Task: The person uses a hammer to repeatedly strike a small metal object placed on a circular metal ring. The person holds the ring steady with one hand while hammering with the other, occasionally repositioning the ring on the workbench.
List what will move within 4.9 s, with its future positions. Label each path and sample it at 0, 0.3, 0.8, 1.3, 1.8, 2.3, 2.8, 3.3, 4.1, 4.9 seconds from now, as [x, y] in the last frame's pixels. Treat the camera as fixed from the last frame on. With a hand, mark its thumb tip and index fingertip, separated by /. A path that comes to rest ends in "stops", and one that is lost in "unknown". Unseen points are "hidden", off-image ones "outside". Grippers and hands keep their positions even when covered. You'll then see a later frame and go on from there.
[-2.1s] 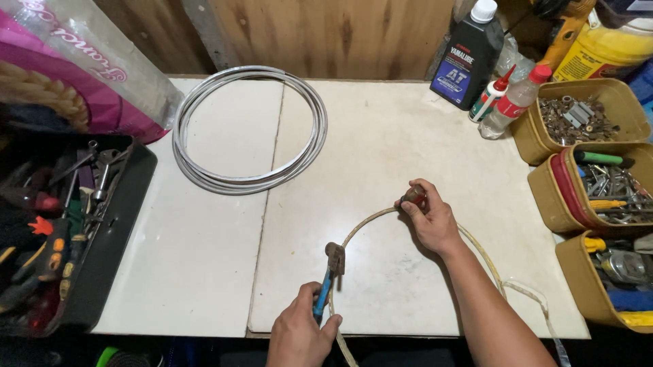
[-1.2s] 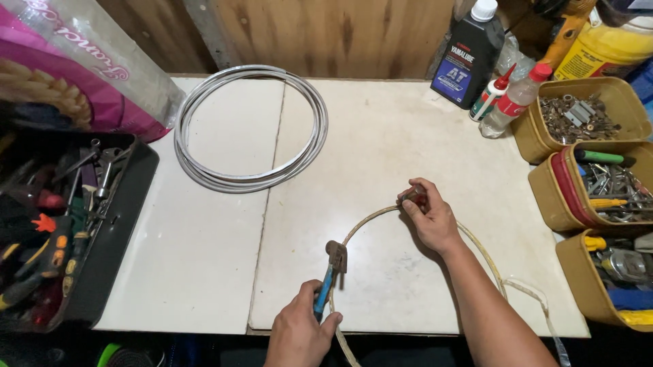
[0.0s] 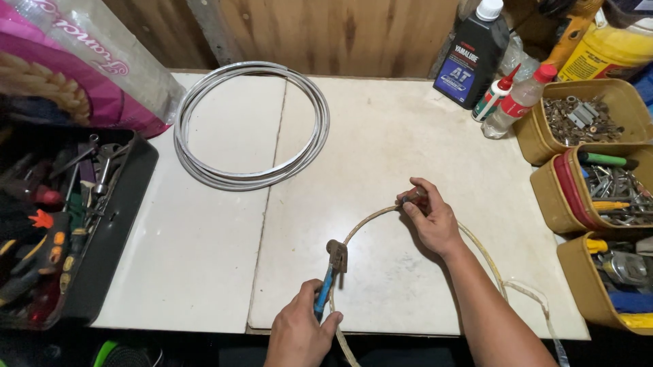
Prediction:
claw hammer with blue handle: [323, 295] [323, 295] [323, 295] [324, 295] [312, 280] [392, 213] [370, 209] [349, 212] stops
left hand: [339, 315]/[321, 289] [339, 315]/[321, 288] [339, 316]/[321, 289] [339, 315]/[322, 288] [323, 288]/[317, 268] [393, 225]/[395, 199] [376, 223]/[372, 196] [367, 234]/[349, 214] stops
right hand: [406, 204]/[411, 181] [408, 205]/[412, 183] [410, 205]/[414, 191] [408, 205]/[413, 192] [404, 208]/[406, 193] [404, 213]/[405, 201] [402, 215]/[400, 198] [403, 211]/[402, 187] stops

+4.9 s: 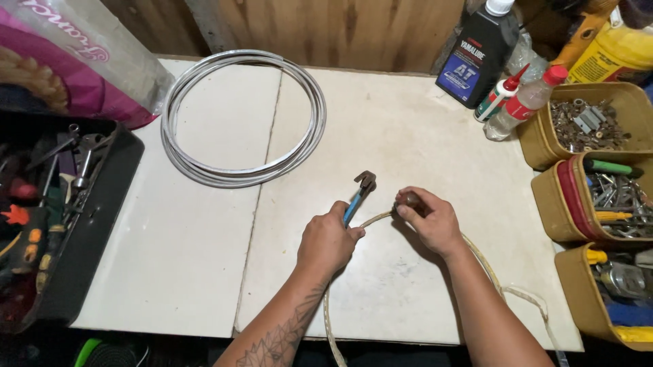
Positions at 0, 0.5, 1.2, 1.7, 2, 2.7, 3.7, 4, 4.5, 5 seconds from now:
claw hammer with blue handle: [346, 218] [347, 218] [346, 218] [346, 219] [346, 220] [346, 209] [335, 232] stops
stubby red-handled screwdriver: [408, 202] [412, 206] [409, 201] [408, 202] [403, 200] [397, 202] [394, 209] [397, 217] [394, 207] [424, 198]
left hand: [359, 234]/[346, 215] [362, 233]/[348, 215] [360, 232]/[347, 214] [361, 232]/[347, 214] [360, 232]/[347, 214] [355, 215]/[349, 200] [350, 247]/[337, 223] [349, 245]/[336, 224] stops
right hand: [395, 206]/[398, 192] [405, 210]/[410, 196] [402, 205]/[415, 190] [399, 207]/[411, 192] [398, 207]/[406, 190] [386, 207]/[389, 203] [390, 215]/[393, 191] [396, 224]/[399, 204] [388, 218]/[390, 196] [433, 193]/[434, 183]

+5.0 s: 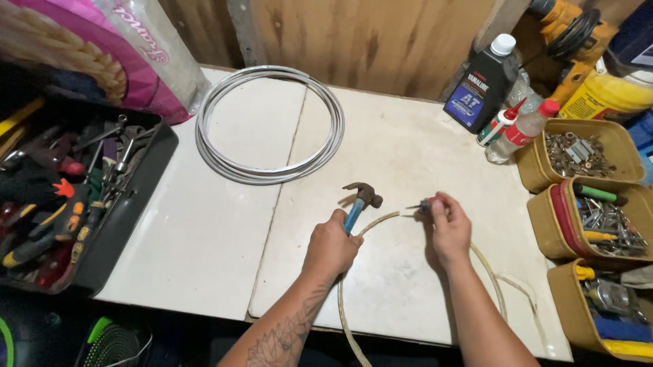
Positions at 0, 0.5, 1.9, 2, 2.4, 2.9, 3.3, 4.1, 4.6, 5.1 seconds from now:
claw hammer with blue handle: [348, 225] [347, 224] [341, 223] [341, 223] [341, 222] [342, 225] [326, 248] [325, 232] [301, 244] [324, 233]
stubby red-handled screwdriver: [428, 206] [410, 208] [400, 208] [400, 207] [397, 205] [385, 198] [360, 214] [352, 218] [352, 217] [349, 235]
yellowish open metal ring: [422, 297] [422, 294] [431, 278] [430, 277] [430, 276] [431, 273] [426, 266] [428, 261] [428, 261] [424, 273]
left hand: [357, 238]/[347, 225] [355, 239]/[346, 224] [353, 237]/[344, 224] [352, 237]/[343, 224] [352, 237]/[344, 225] [355, 240]/[343, 227] [334, 252]/[328, 245] [322, 254]/[330, 222] [319, 255]/[303, 235] [341, 246]/[322, 234]
right hand: [436, 201]/[437, 193] [409, 213]/[416, 197] [399, 213]/[407, 195] [397, 212]/[405, 194] [395, 213]/[402, 195] [381, 209]/[382, 188] [359, 224]/[360, 201] [348, 226]/[346, 221] [350, 229]/[346, 207] [350, 241]/[347, 220]

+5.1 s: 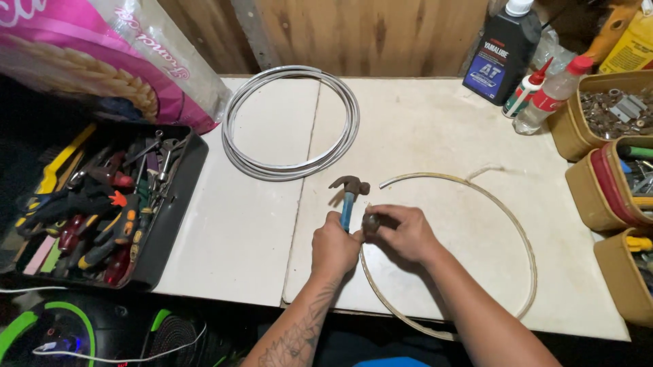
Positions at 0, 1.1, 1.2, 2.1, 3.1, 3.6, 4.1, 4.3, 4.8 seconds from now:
claw hammer with blue handle: [345, 222] [343, 221] [343, 221] [345, 221] [342, 221] [326, 215] [341, 217] [335, 231] [293, 246]
stubby red-handled screwdriver: [370, 222] [381, 208] [381, 207] [381, 205] [362, 207] [369, 207] [371, 209] [368, 207] [359, 215]
left hand: [362, 234]/[343, 224] [363, 233]/[344, 223] [363, 234]/[344, 223] [364, 234]/[345, 223] [360, 236]/[344, 227] [336, 215]/[334, 200] [344, 226]/[341, 201] [339, 238]/[334, 216] [304, 253]/[292, 231]
right hand: [372, 228]/[367, 208] [377, 218]/[377, 196] [377, 217]/[376, 194] [378, 215]/[377, 194] [362, 217]/[359, 199] [366, 217]/[363, 198] [366, 218]/[362, 200] [367, 219]/[363, 201] [360, 226]/[350, 215]

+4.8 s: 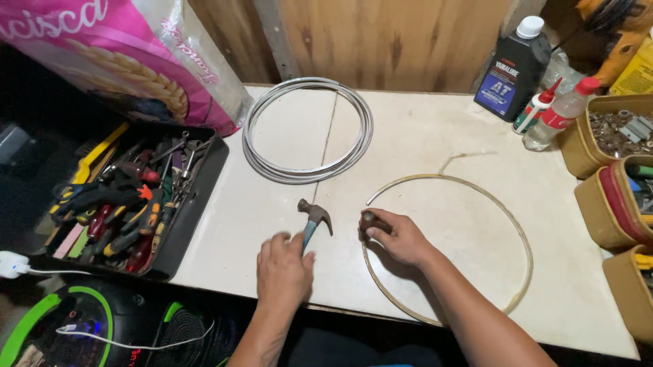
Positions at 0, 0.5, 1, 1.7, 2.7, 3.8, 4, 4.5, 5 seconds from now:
stubby red-handled screwdriver: [368, 219] [352, 225] [345, 230] [343, 231] [361, 266] [356, 244] [357, 245] [364, 248] [379, 251]
yellowish open metal ring: [447, 250] [443, 251] [443, 249] [444, 252] [428, 195] [413, 209] stops
left hand: [315, 253]/[304, 231] [361, 236]/[359, 216] [352, 240]/[352, 221] [353, 242]/[350, 223] [370, 276]/[360, 266] [371, 246]/[358, 233] [373, 245]/[359, 233] [378, 250]/[369, 235] [393, 261]/[382, 240]
right hand: [369, 230]/[360, 219] [436, 208]/[442, 192] [464, 206]/[465, 196] [463, 206]/[466, 196] [391, 276]/[387, 269] [389, 273]/[387, 269] [389, 273]/[387, 269] [389, 273]/[387, 268] [381, 266]/[377, 249]

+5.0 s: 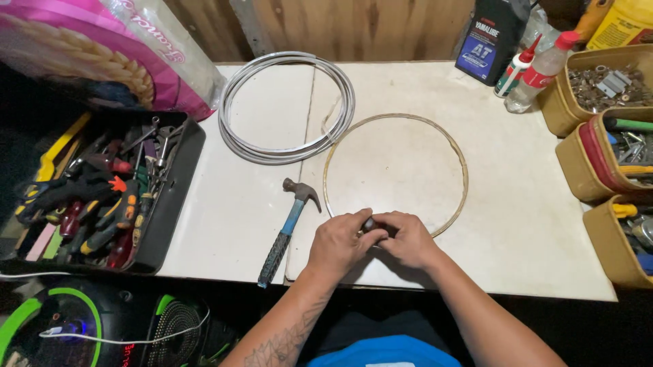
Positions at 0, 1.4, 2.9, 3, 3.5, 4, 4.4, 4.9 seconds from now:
claw hammer with blue handle: [289, 227] [333, 240] [335, 263] [334, 264] [343, 250] [339, 255] [337, 263] [338, 264]
stubby red-handled screwdriver: [368, 224] [372, 227] [384, 220] [384, 221] [378, 228] [383, 226] [393, 224] [391, 221]
left hand: [384, 232]/[371, 213] [336, 248]/[334, 223] [338, 267]/[336, 246] [337, 267]/[336, 246] [348, 261]/[345, 233] [343, 262]/[340, 235] [343, 270]/[338, 246] [343, 270]/[337, 247]
right hand: [372, 240]/[366, 223] [368, 243]/[368, 227] [375, 235]/[379, 229] [375, 236]/[379, 229] [375, 241]/[375, 232] [375, 240]/[375, 225] [391, 232]/[388, 222] [388, 229]/[387, 220]

